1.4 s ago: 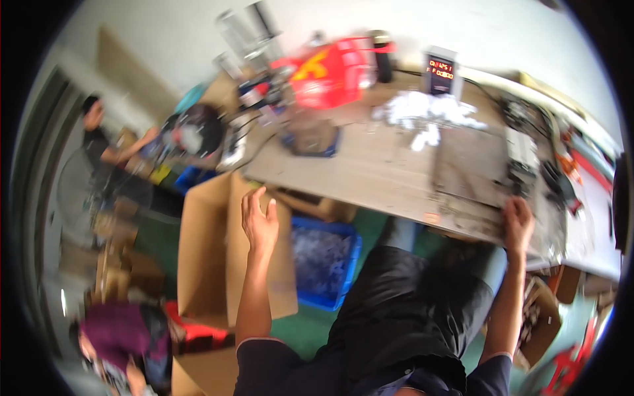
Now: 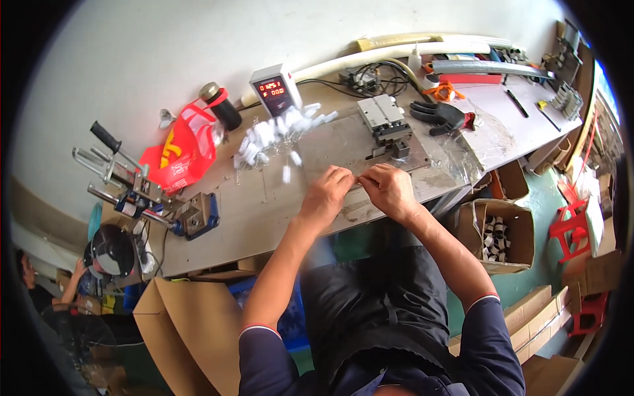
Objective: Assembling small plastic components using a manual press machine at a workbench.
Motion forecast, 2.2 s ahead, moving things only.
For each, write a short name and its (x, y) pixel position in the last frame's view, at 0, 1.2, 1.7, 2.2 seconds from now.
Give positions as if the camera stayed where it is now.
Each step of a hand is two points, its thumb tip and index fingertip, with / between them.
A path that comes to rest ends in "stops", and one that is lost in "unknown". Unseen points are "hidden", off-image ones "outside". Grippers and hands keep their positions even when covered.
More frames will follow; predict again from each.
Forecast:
small white bristle brush with wire stem: (357, 179) (395, 153) (401, 149) hidden
left hand: (345, 184)/(355, 177) (341, 160)/(340, 154) (342, 159)/(341, 154) (378, 156)/(373, 150)
right hand: (364, 180)/(367, 180) (400, 162)/(403, 165) (397, 154)/(403, 163) (394, 155)/(401, 164)

